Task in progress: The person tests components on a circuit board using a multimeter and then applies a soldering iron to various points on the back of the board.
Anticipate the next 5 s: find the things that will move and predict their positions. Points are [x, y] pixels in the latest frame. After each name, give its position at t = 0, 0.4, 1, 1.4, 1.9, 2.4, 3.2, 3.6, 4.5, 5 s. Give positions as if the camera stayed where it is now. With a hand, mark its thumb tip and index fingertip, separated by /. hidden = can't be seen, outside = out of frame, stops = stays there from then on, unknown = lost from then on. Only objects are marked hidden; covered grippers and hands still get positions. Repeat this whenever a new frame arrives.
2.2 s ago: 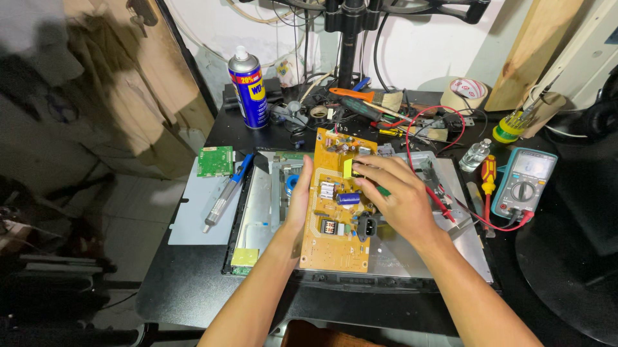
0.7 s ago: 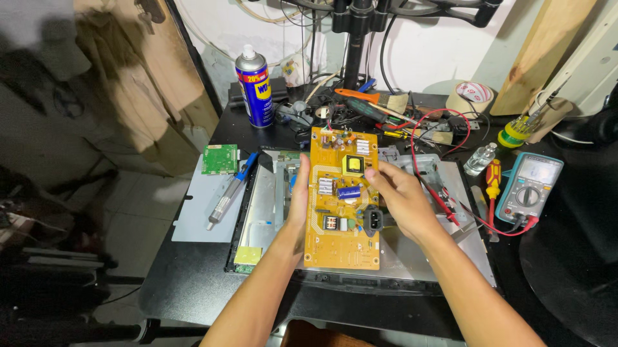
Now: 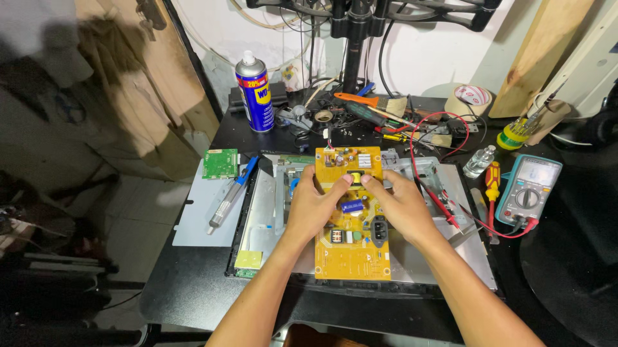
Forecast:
large yellow and green circuit board: [351, 212] [351, 213] [365, 194] [349, 186] [341, 179] [354, 182] [368, 196] [364, 203] [357, 201] [359, 203]
left hand: [349, 178]/[333, 171] [348, 178]/[335, 171] [353, 185]/[338, 149] [311, 161]/[356, 158] [302, 163]/[352, 160] [314, 161]/[337, 164] [341, 173]/[351, 174] [339, 177]/[343, 173] [330, 165]/[340, 173] [332, 168]/[334, 184]
right hand: [367, 179]/[363, 178] [364, 179]/[364, 180] [394, 160]/[384, 162] [383, 177]/[374, 153] [381, 169]/[373, 166] [397, 161]/[391, 150] [401, 161]/[392, 157] [388, 174]/[385, 163] [376, 183]/[380, 150] [379, 181]/[381, 154]

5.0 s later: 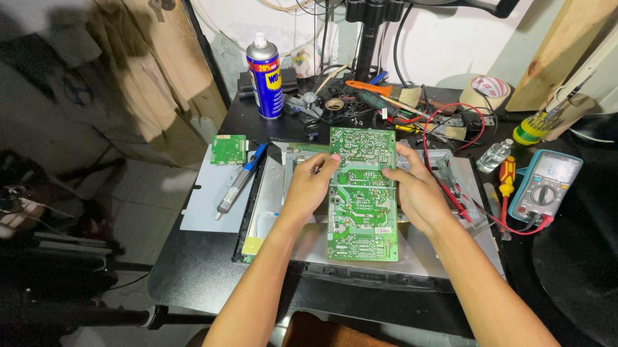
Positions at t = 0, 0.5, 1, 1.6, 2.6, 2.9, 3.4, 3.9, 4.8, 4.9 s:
large yellow and green circuit board: [363, 193] [361, 192] [365, 192] [423, 199] outside outside outside [534, 204] [442, 179] [437, 177]
white-handled soldering iron: hidden hidden hidden hidden outside outside outside outside [544, 181] [536, 181]
left hand: [338, 157]/[338, 173] [336, 156]/[340, 169] [341, 155]/[359, 159] [393, 156]/[415, 162] outside outside outside [508, 147]/[529, 163] [415, 133]/[435, 144] [410, 133]/[431, 145]
right hand: [385, 171]/[387, 144] [387, 171]/[389, 143] [387, 172]/[389, 141] [489, 162]/[509, 135] outside outside unknown

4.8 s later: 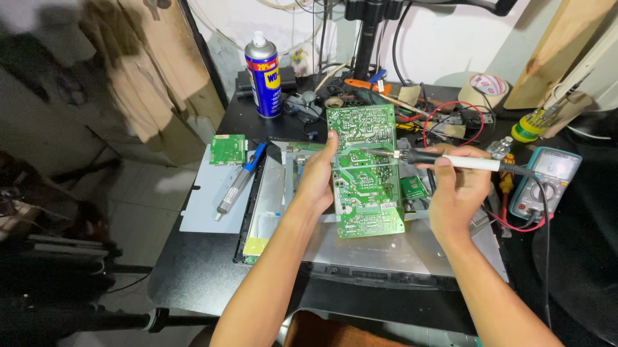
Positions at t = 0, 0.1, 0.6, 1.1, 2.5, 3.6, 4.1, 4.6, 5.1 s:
large yellow and green circuit board: [365, 171] [360, 170] [333, 170] [326, 173] [329, 181] stops
white-handled soldering iron: [440, 159] [435, 160] [399, 156] [390, 158] [387, 159] [392, 158] [385, 163] stops
left hand: [331, 133]/[354, 140] [326, 134]/[350, 141] [295, 140]/[320, 144] [287, 144]/[311, 147] [293, 147]/[317, 152] [294, 148]/[318, 153] [291, 147]/[312, 146] stops
right hand: [442, 155]/[455, 151] [437, 156]/[450, 153] [396, 152]/[412, 150] [388, 155]/[401, 153] [389, 153]/[401, 153] [396, 152]/[408, 147] [387, 159]/[401, 158] stops

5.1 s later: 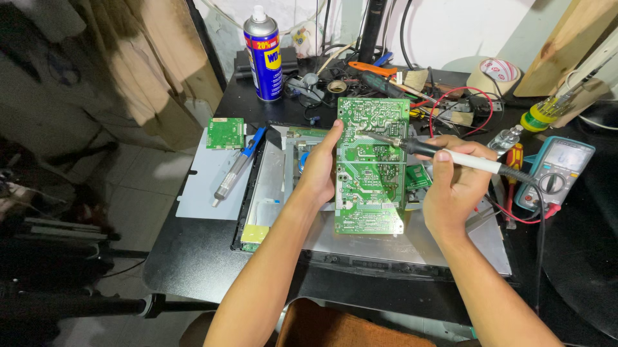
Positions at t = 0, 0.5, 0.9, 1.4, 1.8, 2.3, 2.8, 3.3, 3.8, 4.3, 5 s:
white-handled soldering iron: [436, 152] [431, 154] [453, 153] [451, 152] [451, 152] [451, 153] [451, 152] [458, 155] [451, 157] [448, 158] [458, 152]
right hand: [441, 151]/[457, 153] [440, 151]/[454, 151] [462, 149]/[475, 154] [458, 149]/[473, 153] [458, 150]/[472, 152] [459, 149]/[475, 149] [459, 149]/[474, 149] [472, 150]/[483, 151] [459, 155]/[473, 153] [456, 155]/[472, 152] [466, 148]/[480, 149]

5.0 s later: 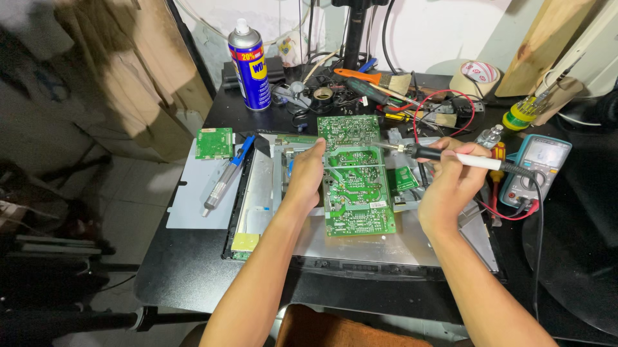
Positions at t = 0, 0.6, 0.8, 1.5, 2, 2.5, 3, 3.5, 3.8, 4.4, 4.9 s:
large yellow and green circuit board: [354, 173] [353, 176] [353, 176] [353, 175] [314, 170] [286, 182] [281, 185] [283, 179] stops
white-handled soldering iron: [440, 154] [440, 154] [439, 153] [437, 151] [438, 152] [429, 152] [428, 150] [417, 149] [407, 140] [452, 133] [452, 133]
left hand: [320, 139]/[338, 144] [321, 145]/[325, 151] [322, 145]/[325, 154] [325, 154]/[329, 156] [288, 147]/[295, 145] [260, 157]/[268, 161] [253, 154]/[263, 160] [223, 149]/[226, 143] [243, 163]/[242, 156] [329, 172]/[332, 168] [362, 168]/[367, 169]
right hand: [447, 150]/[460, 151] [447, 150]/[460, 148] [446, 150]/[459, 149] [444, 147]/[455, 147] [448, 145]/[458, 147] [435, 149]/[443, 148] [434, 149]/[441, 147] [421, 147]/[434, 145] [414, 136]/[424, 136] [462, 128]/[471, 128] [462, 128]/[470, 128]

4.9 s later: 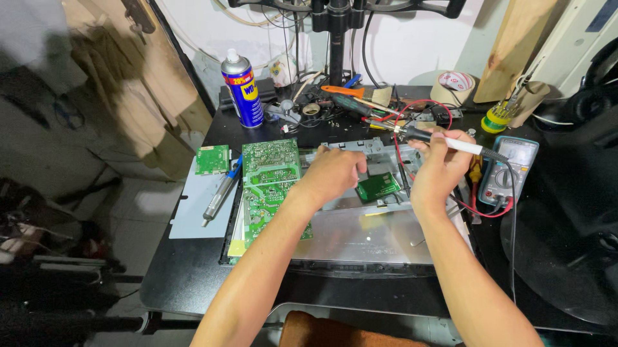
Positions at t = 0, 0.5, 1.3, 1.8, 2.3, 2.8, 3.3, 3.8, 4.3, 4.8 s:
white-handled soldering iron: [432, 138] [436, 138] [367, 133] [342, 137] [333, 142] stops
left hand: [352, 173]/[357, 174] [325, 184]/[328, 174] [226, 138]/[239, 126] [233, 138]/[236, 136] [249, 145]/[244, 140] [253, 148]/[247, 143] stops
right hand: [440, 133]/[448, 133] [444, 134]/[452, 135] [373, 129]/[380, 127] [346, 129]/[354, 129] [335, 134]/[345, 134] [333, 133]/[342, 134] [335, 134]/[344, 134] stops

